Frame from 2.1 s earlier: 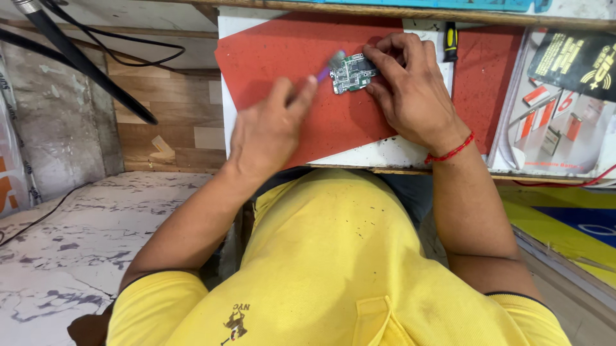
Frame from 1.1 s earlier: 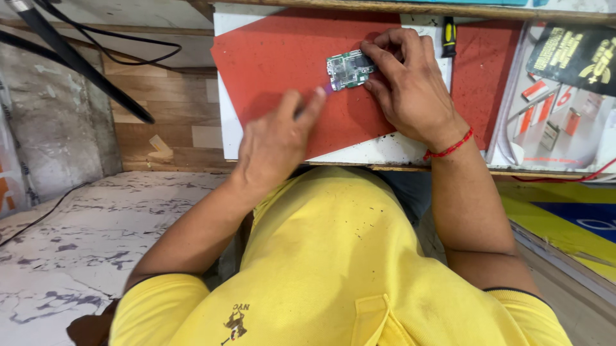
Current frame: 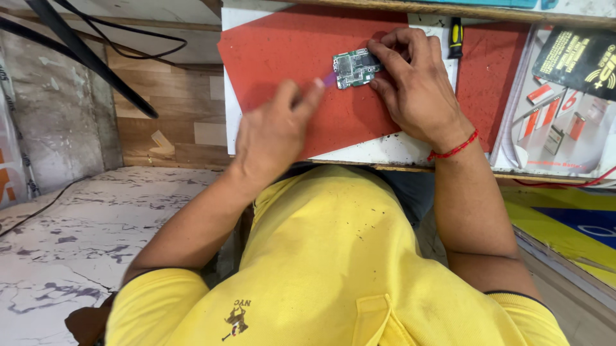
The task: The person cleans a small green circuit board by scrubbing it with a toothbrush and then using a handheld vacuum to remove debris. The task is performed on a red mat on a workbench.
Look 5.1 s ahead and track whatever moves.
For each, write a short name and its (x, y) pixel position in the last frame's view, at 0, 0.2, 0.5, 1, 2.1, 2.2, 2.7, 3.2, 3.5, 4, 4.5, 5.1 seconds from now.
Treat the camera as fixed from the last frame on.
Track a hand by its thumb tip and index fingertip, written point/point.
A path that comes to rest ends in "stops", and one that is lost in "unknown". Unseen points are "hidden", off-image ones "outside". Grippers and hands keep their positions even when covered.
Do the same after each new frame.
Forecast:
small green circuit board: (356, 68) (357, 65) (366, 59) (362, 71) (374, 66) stops
purple toothbrush: (324, 85) (335, 102) (347, 99) (393, 87) (373, 89) (382, 99) (379, 69) (375, 88) (382, 72) (391, 79) (369, 88) (396, 77)
left hand: (293, 112)/(321, 87) (309, 119)/(335, 93) (328, 107)/(338, 98) (353, 100)/(343, 50) (356, 95)/(341, 49) (359, 97)/(342, 45) (354, 101)/(345, 56) (355, 102)/(340, 67) stops
right hand: (374, 82)/(371, 45) (377, 82)/(374, 44) (352, 126)/(352, 94) (406, 112)/(389, 67) (399, 129)/(372, 84) (404, 134)/(380, 85) (394, 110)/(381, 62) (400, 111)/(380, 69) (396, 112)/(379, 67) (402, 116)/(388, 71) (395, 118)/(377, 73) (409, 113)/(393, 70)

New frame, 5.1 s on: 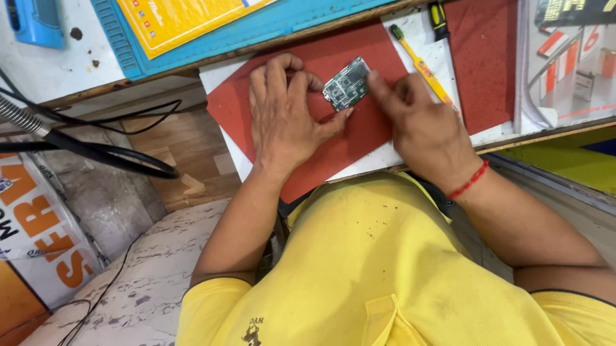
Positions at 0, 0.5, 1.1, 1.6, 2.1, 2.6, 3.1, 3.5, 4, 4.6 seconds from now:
purple toothbrush: (375, 85) (357, 109) (355, 95) (355, 109) (356, 97) (375, 85) (372, 95) (379, 81) (379, 81) (360, 88)
left hand: (343, 116)/(316, 93) (341, 117)/(316, 92) (343, 118)/(311, 83) (341, 111)/(312, 78) (341, 116)/(316, 81) (346, 118)/(319, 91) (344, 118)/(317, 91) (347, 118)/(319, 92) (342, 115)/(315, 90) (339, 113)/(316, 84)
right hand: (400, 114)/(370, 79) (394, 117)/(358, 91) (387, 122)/(352, 88) (393, 127)/(353, 97) (386, 121)/(349, 92) (399, 115)/(369, 81) (404, 111)/(368, 80) (406, 112)/(375, 78) (400, 115)/(371, 82) (395, 101)/(351, 81)

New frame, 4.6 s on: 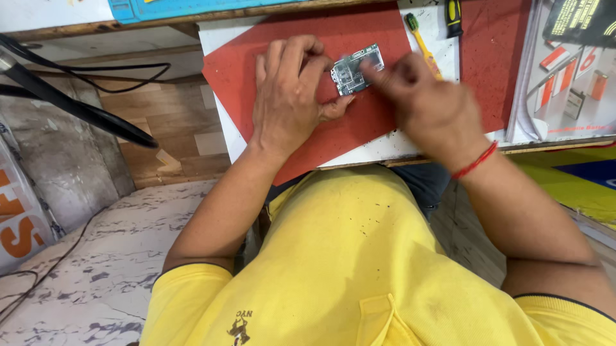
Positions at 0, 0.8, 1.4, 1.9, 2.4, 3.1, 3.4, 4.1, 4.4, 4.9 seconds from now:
purple toothbrush: (371, 74) (369, 77) (370, 91) (388, 61) (369, 80) (375, 86) (389, 79) (382, 84) (380, 82) (392, 72)
right hand: (403, 93)/(363, 64) (406, 92)/(366, 66) (394, 118)/(368, 78) (403, 101)/(378, 61) (395, 107)/(370, 65) (402, 110)/(378, 69) (404, 106)/(382, 67) (399, 107)/(377, 65) (399, 105)/(376, 66) (407, 107)/(382, 70)

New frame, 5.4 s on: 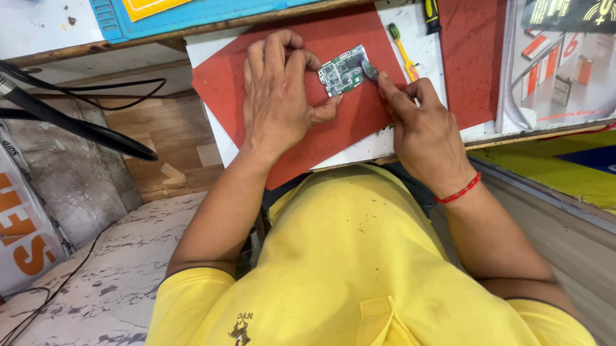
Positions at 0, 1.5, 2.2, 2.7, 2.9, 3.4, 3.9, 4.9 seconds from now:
purple toothbrush: (386, 86) (364, 93) (351, 94) (352, 100) (344, 93) (355, 83) (366, 87) (366, 72)
left hand: (333, 100)/(313, 67) (338, 101)/(318, 68) (336, 101)/(317, 72) (331, 99)/(306, 55) (335, 100)/(312, 58) (334, 101)/(314, 68) stops
right hand: (393, 102)/(377, 66) (388, 117)/(356, 81) (384, 111)/(350, 80) (379, 124)/(345, 89) (372, 116)/(342, 82) (384, 106)/(353, 71) (392, 111)/(360, 74) (392, 101)/(362, 63)

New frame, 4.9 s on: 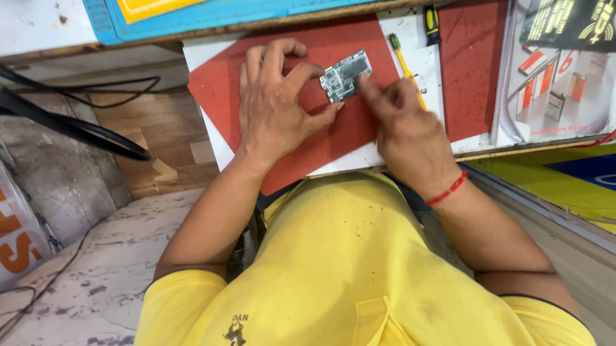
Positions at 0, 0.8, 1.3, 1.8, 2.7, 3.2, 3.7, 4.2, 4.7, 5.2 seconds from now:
purple toothbrush: (368, 86) (378, 79) (379, 75) (349, 97) (372, 74) (364, 89) (353, 102) (345, 93) (365, 111) (366, 98)
left hand: (333, 110)/(317, 81) (336, 108)/(319, 80) (337, 109)/(320, 79) (334, 108)/(318, 73) (347, 114)/(323, 89) (349, 114)/(323, 89) (341, 114)/(319, 78) stops
right hand: (392, 114)/(364, 77) (400, 113)/(369, 78) (404, 100)/(370, 74) (388, 104)/(347, 81) (391, 104)/(367, 70) (395, 107)/(365, 74) (385, 120)/(351, 86) (376, 122)/(346, 87) (389, 128)/(360, 92) (390, 121)/(363, 83)

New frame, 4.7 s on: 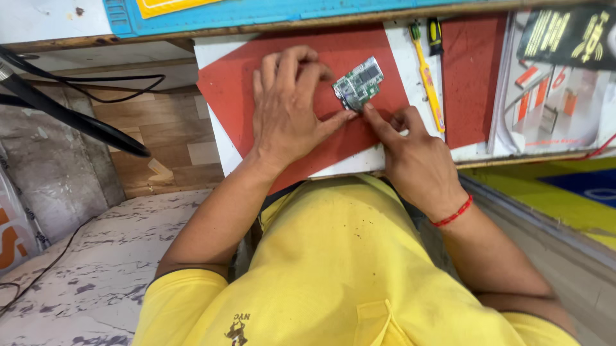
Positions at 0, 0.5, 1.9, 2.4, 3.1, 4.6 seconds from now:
purple toothbrush: (372, 115) (373, 102) (378, 108) (371, 119) (368, 105) (387, 77)
right hand: (394, 133)/(368, 97) (395, 127)/(371, 88) (405, 132)/(374, 91) (395, 142)/(371, 102) (401, 124)/(369, 88) (401, 114)/(376, 75)

